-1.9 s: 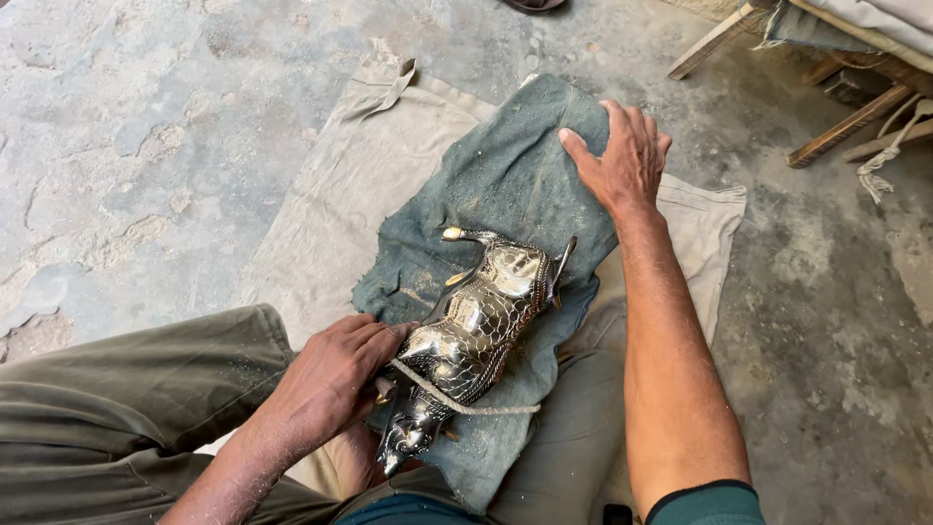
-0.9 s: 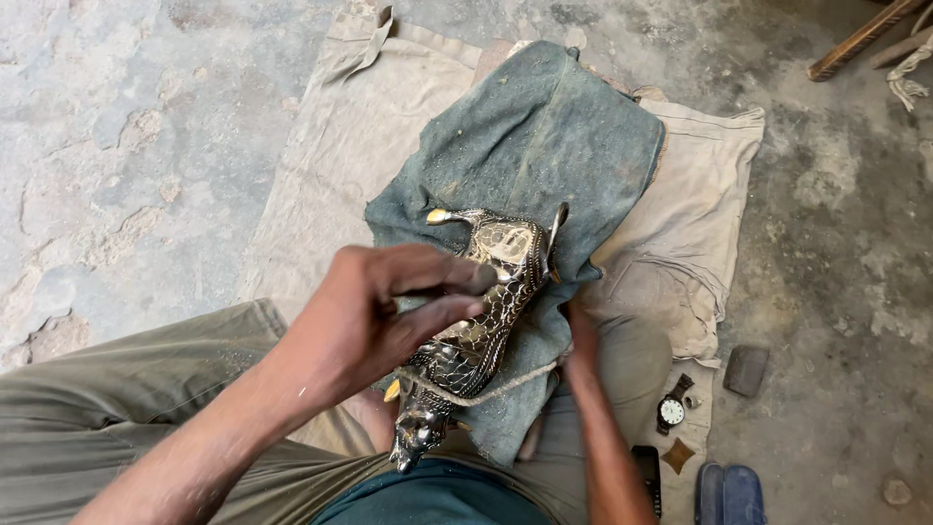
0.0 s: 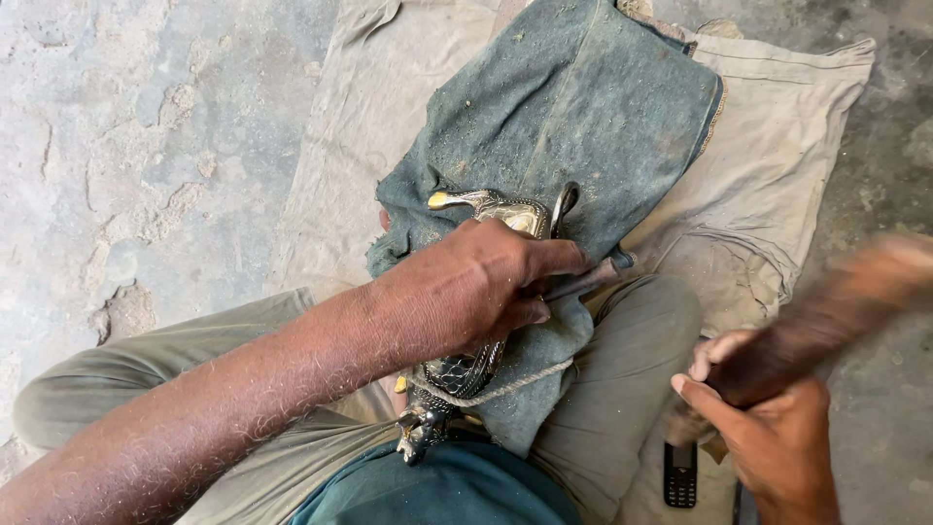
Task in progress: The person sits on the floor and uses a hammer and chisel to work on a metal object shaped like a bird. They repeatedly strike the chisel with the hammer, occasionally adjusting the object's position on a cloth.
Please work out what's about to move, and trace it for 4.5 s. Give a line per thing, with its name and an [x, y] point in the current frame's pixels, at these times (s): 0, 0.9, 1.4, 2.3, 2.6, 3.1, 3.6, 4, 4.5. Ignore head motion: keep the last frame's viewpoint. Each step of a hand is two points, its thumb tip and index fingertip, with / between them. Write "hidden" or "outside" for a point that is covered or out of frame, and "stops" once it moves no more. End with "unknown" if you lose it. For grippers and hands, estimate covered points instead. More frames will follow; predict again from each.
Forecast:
small metal chisel: [580, 280] [586, 288] [586, 292] [589, 295] [589, 294] [590, 292] [590, 289] [585, 282] [572, 259]
wooden mallet stick: [802, 332] [772, 304] [737, 322] [790, 297] [796, 304] [724, 323] [809, 305] [816, 349] [762, 314]
left hand: [549, 317]/[588, 264] [552, 330]/[598, 274] [557, 327]/[608, 267] [548, 322]/[594, 276] [556, 324]/[603, 273] [550, 327]/[597, 274] [555, 327]/[601, 267] [554, 325]/[590, 269] [548, 307]/[559, 259]
right hand: [684, 382]/[709, 354] [698, 359]/[710, 319] [710, 372]/[722, 326] [716, 377]/[725, 336] [710, 363]/[725, 320] [715, 370]/[723, 330] [714, 359]/[732, 321] [764, 331]/[806, 317] [713, 351]/[733, 315]

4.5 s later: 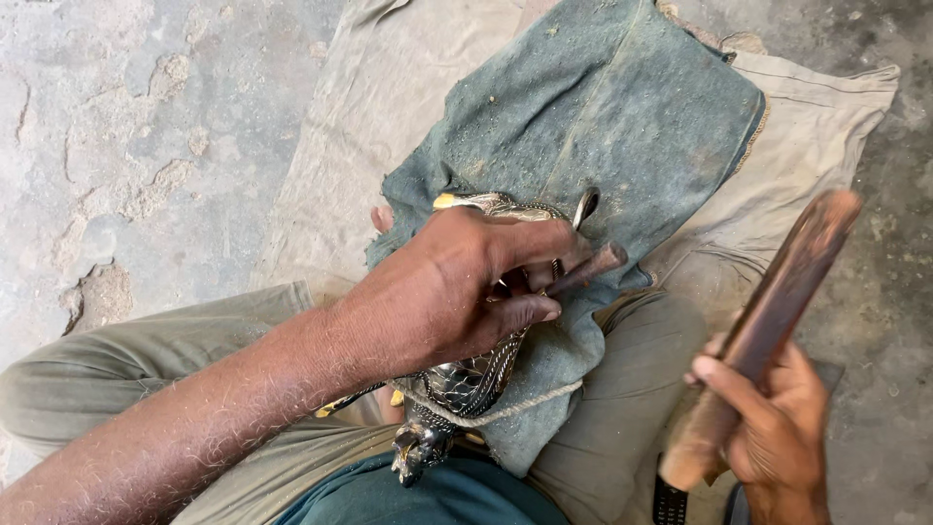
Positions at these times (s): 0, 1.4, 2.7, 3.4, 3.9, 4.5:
small metal chisel: [583, 271] [607, 318] [610, 302] [617, 308] [612, 319] [550, 256]
wooden mallet stick: [761, 335] [831, 450] [830, 405] [846, 371] [794, 393] [893, 330]
left hand: [555, 320]/[570, 270] [568, 349]/[631, 306] [571, 339]/[634, 291] [577, 343]/[646, 294] [591, 341]/[648, 301] [538, 313]/[518, 272]
right hand: [709, 370]/[732, 334] [720, 443]/[733, 434] [722, 410]/[756, 386] [738, 423]/[761, 386] [737, 425]/[760, 386] [830, 301]/[886, 258]

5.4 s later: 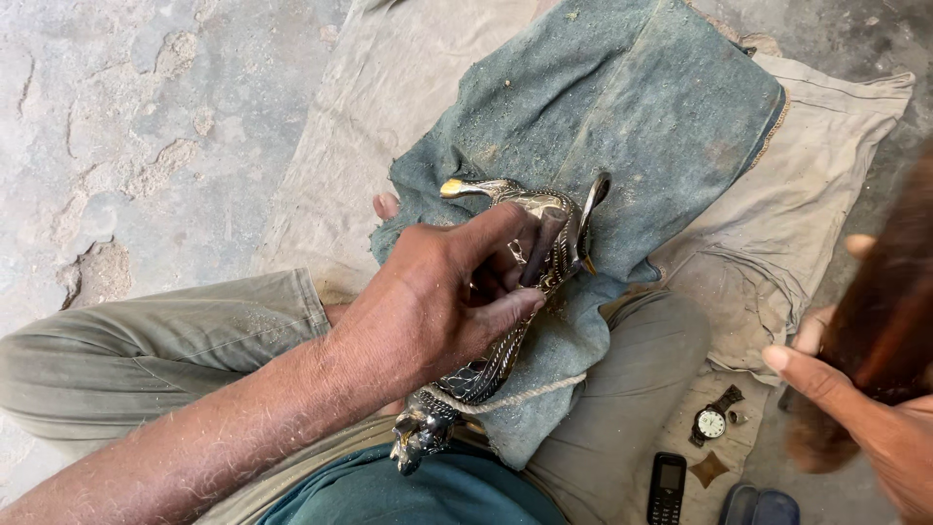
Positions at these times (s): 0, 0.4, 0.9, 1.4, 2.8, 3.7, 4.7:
small metal chisel: [541, 248] [567, 264] stops
wooden mallet stick: [882, 314] [810, 245] [769, 286] [825, 219] [703, 194] [825, 171] [732, 181]
left hand: [536, 308]/[525, 264] [545, 319]/[556, 263] [541, 320]/[541, 273] [543, 321]/[538, 277] [547, 323]/[545, 269] [547, 327]/[555, 254] [543, 325]/[558, 254]
right hand: [772, 350]/[800, 304] [795, 355]/[799, 297] [776, 359]/[768, 281] [762, 350]/[780, 300] [723, 304]/[733, 254] [746, 282]/[772, 281] [719, 299]/[733, 250]

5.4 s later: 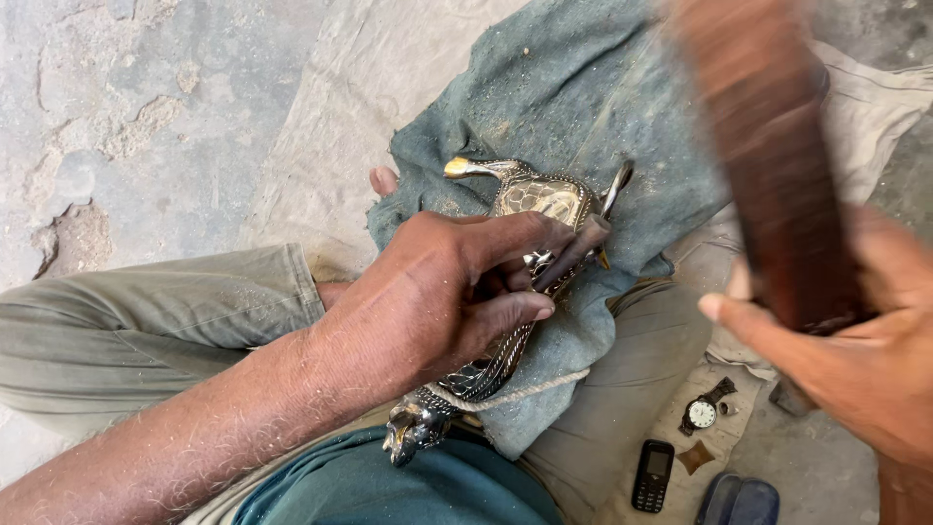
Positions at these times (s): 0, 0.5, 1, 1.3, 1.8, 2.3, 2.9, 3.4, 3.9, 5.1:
small metal chisel: [570, 254] [572, 255] [577, 256] [580, 259] [582, 265] [587, 261] [596, 262] [602, 269] [607, 274] [623, 297]
wooden mallet stick: [773, 182] [725, 194] [847, 177] [786, 245] [792, 286] [850, 420] [828, 295] [870, 286] [796, 305] [870, 361]
left hand: [549, 321]/[575, 246] [545, 325]/[567, 243] [550, 325]/[579, 241] [547, 321]/[575, 241] [549, 325]/[587, 234] [561, 311]/[570, 252] [567, 310]/[601, 234] [565, 317]/[609, 240] [567, 318]/[617, 242] [580, 329]/[652, 271]
right hand: [721, 310]/[739, 267] [726, 315]/[717, 222] [742, 314]/[756, 267] [774, 342]/[785, 279] [764, 390]/[787, 318] [834, 367]/[877, 301] [834, 376]/[842, 333] [802, 367]/[827, 312] [804, 376]/[806, 316] [738, 444]/[776, 394]

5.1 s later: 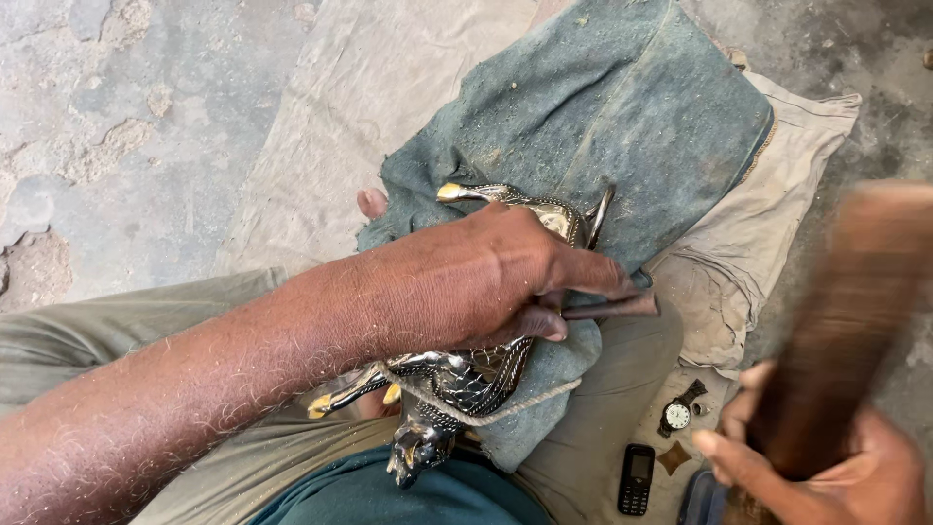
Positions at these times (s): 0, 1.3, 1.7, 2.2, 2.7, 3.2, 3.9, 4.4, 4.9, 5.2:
small metal chisel: [608, 308] [612, 316] [612, 315] [612, 317] [614, 311] [609, 301] [617, 298] [596, 268] [604, 282] [604, 287]
wooden mallet stick: [824, 357] [802, 394] [790, 395] [819, 424] [832, 391] [817, 416] [826, 458] [687, 340] [763, 330] [787, 309]
left hand: [569, 341]/[633, 283] [569, 352]/[653, 297] [569, 354]/[652, 295] [568, 353]/[651, 293] [573, 349]/[650, 287] [565, 346]/[630, 287] [570, 338]/[636, 280] [567, 319]/[612, 260] [568, 322]/[608, 263] [562, 329]/[613, 277]
right hand: [715, 442]/[745, 392] [707, 449]/[737, 423] [713, 445]/[737, 429] [708, 460]/[728, 448] [728, 457]/[750, 435] [710, 433]/[735, 408] [786, 427]/[799, 426] [654, 396]/[672, 354] [713, 404]/[718, 348] [725, 373]/[739, 331]

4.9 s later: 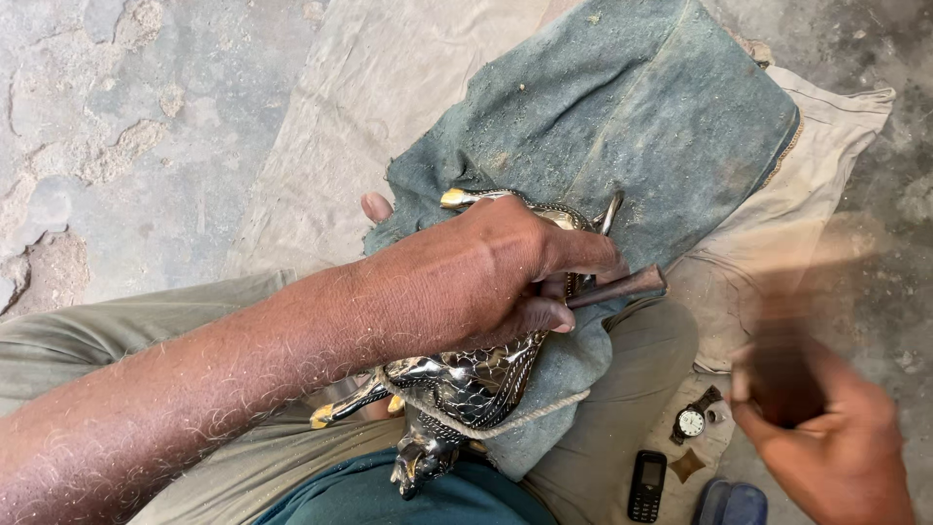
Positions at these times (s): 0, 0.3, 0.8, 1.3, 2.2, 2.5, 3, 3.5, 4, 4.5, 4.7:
small metal chisel: [615, 287] [615, 292] [619, 293] [623, 303] [594, 255] [593, 254] [605, 262] [617, 272] [614, 253] [587, 241] [603, 239]
wooden mallet stick: [783, 335] [810, 315] [852, 335] [836, 329] [859, 237] [742, 273] [751, 286] [825, 281] [883, 396] [903, 378] [854, 293]
left hand: [577, 328]/[620, 268] [571, 335]/[625, 283] [573, 339]/[622, 286] [578, 337]/[643, 275] [565, 310]/[588, 231] [563, 311]/[568, 250] [570, 311]/[603, 234] [578, 321]/[623, 251] [592, 305]/[630, 242] [580, 288]/[595, 230] [584, 284]/[601, 220]
right hand: [729, 411]/[735, 354] [742, 380]/[757, 337] [743, 390]/[764, 352] [760, 403]/[787, 357] [777, 348]/[786, 291] [762, 368]/[757, 332] [763, 363]/[763, 319] [781, 393]/[782, 331] [791, 383]/[839, 338] [822, 375]/[899, 323] [801, 401]/[826, 324]

